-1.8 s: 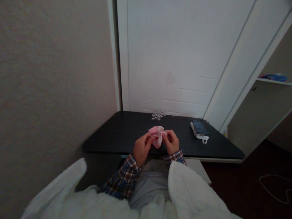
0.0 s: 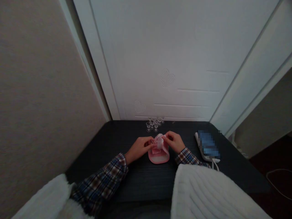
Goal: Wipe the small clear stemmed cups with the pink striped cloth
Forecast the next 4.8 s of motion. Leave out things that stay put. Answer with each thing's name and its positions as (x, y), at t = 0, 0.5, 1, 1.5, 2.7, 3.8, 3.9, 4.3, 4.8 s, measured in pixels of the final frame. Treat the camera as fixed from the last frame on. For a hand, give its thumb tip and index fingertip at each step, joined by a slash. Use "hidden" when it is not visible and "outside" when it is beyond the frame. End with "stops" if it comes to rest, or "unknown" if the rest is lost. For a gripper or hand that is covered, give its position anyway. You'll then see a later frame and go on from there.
small clear stemmed cup: (156, 144) (154, 145) (153, 147) (153, 147) (154, 139) stops
left hand: (156, 145)/(155, 143) (152, 148)/(155, 146) (151, 150)/(154, 147) (151, 151)/(154, 147) (152, 142)/(153, 141) (150, 140)/(152, 135) stops
right hand: (162, 138)/(163, 140) (161, 141)/(161, 141) (161, 143)/(161, 143) (160, 144)/(160, 145) (160, 139)/(161, 139) stops

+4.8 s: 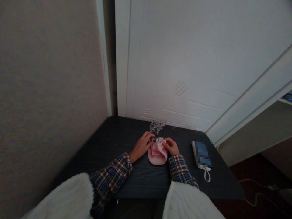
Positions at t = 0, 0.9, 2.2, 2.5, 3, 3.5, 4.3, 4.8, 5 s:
left hand: (152, 142)/(156, 138) (152, 142)/(155, 138) (152, 143)/(154, 140) (154, 143)/(154, 140) (154, 142)/(154, 140) (153, 145)/(153, 144) (153, 148)/(154, 145) (153, 148)/(155, 143) (152, 146)/(154, 142)
right hand: (162, 143)/(163, 142) (162, 143)/(162, 142) (162, 143)/(162, 143) (162, 143)/(162, 142) (163, 142)/(166, 139) (163, 142)/(166, 135) stops

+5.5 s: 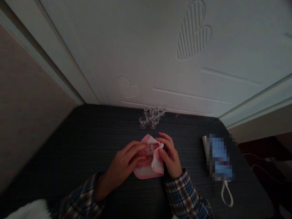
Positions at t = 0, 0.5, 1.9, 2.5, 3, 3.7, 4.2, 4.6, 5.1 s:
small clear stemmed cup: (147, 150) (148, 156) (145, 159) (142, 152) (144, 152) (140, 149) stops
left hand: (143, 157)/(147, 150) (145, 162)/(151, 154) (145, 164)/(149, 156) (143, 154)/(146, 151) (144, 155)/(147, 152) (142, 151)/(143, 150) (141, 151)/(143, 150) (141, 151)/(143, 150) (141, 155)/(145, 147)
right hand: (160, 149)/(157, 141) (161, 146)/(156, 149) (163, 145)/(155, 150) (185, 141)/(183, 134) (202, 138)/(200, 132) (156, 148)/(154, 147) (157, 148)/(154, 146) (153, 151)/(151, 149) (154, 148)/(154, 150)

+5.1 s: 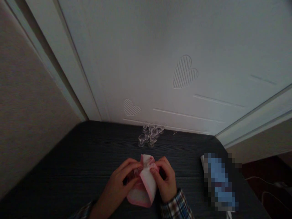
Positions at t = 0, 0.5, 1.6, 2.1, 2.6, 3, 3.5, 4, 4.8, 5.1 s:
pink striped cloth: (144, 183) (145, 182) (144, 182) (143, 181) (144, 180) (143, 180) (144, 181) (148, 179) (138, 187) (140, 186)
small clear stemmed cup: (140, 170) (143, 168) (140, 166) (140, 167) (137, 164) (140, 165) (140, 168) (134, 181) (136, 171) (138, 169)
left hand: (139, 176)/(144, 168) (140, 175)/(142, 173) (140, 171)/(140, 166) (137, 170)/(141, 166) (134, 167)/(137, 160) (139, 172)/(140, 164) (140, 175)/(141, 167) (133, 168)/(141, 162) (137, 173)/(137, 166) (138, 173)/(140, 164)
right hand: (153, 169)/(153, 171) (155, 169)/(151, 168) (153, 169)/(153, 168) (154, 170)/(153, 170) (161, 162)/(159, 163) (157, 166)/(156, 162) (157, 168)/(158, 163) (165, 161)/(165, 158) (148, 179)/(145, 168) (148, 175)/(147, 169)

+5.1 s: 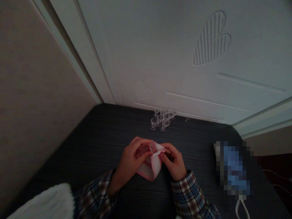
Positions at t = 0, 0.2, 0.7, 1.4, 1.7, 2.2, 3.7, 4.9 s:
pink striped cloth: (151, 162) (151, 162) (157, 155) (158, 153) (154, 154) (158, 163) (159, 148) (159, 155)
small clear stemmed cup: (150, 148) (150, 147) (148, 144) (151, 149) (152, 155) (155, 164) (156, 141) (159, 144)
left hand: (150, 151)/(152, 144) (148, 149)/(148, 138) (146, 146)/(143, 141) (150, 151)/(146, 148) (153, 158)/(151, 156) (158, 165)/(154, 170) (152, 139)/(152, 147) (155, 149)/(156, 145)
right hand: (160, 154)/(158, 149) (161, 152)/(159, 147) (175, 144)/(175, 141) (174, 147)/(169, 149) (158, 157)/(156, 145) (167, 154)/(161, 159) (159, 146)/(158, 137) (162, 148)/(162, 141)

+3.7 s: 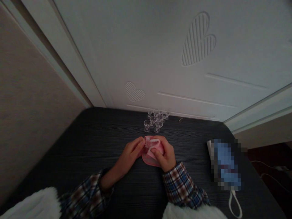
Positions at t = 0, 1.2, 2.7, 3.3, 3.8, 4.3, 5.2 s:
pink striped cloth: (152, 151) (153, 159) (154, 156) (154, 155) (153, 155) (152, 155) (151, 154)
small clear stemmed cup: (150, 144) (152, 147) (195, 123) (195, 123) (196, 124) (186, 120) (186, 120)
cluster of small clear stemmed cups: (156, 120) (156, 120) (156, 120) (151, 120) (151, 121) (151, 121) (147, 121)
left hand: (145, 143)/(146, 150) (149, 152)/(150, 148) (148, 156)/(152, 155) (148, 155)/(151, 153) (147, 155)/(151, 153) (146, 154)/(150, 152) (146, 152)/(149, 150)
right hand: (152, 149)/(152, 140) (156, 151)/(156, 144) (168, 121)/(172, 111) (160, 124)/(161, 112) (196, 127)/(198, 123) unknown

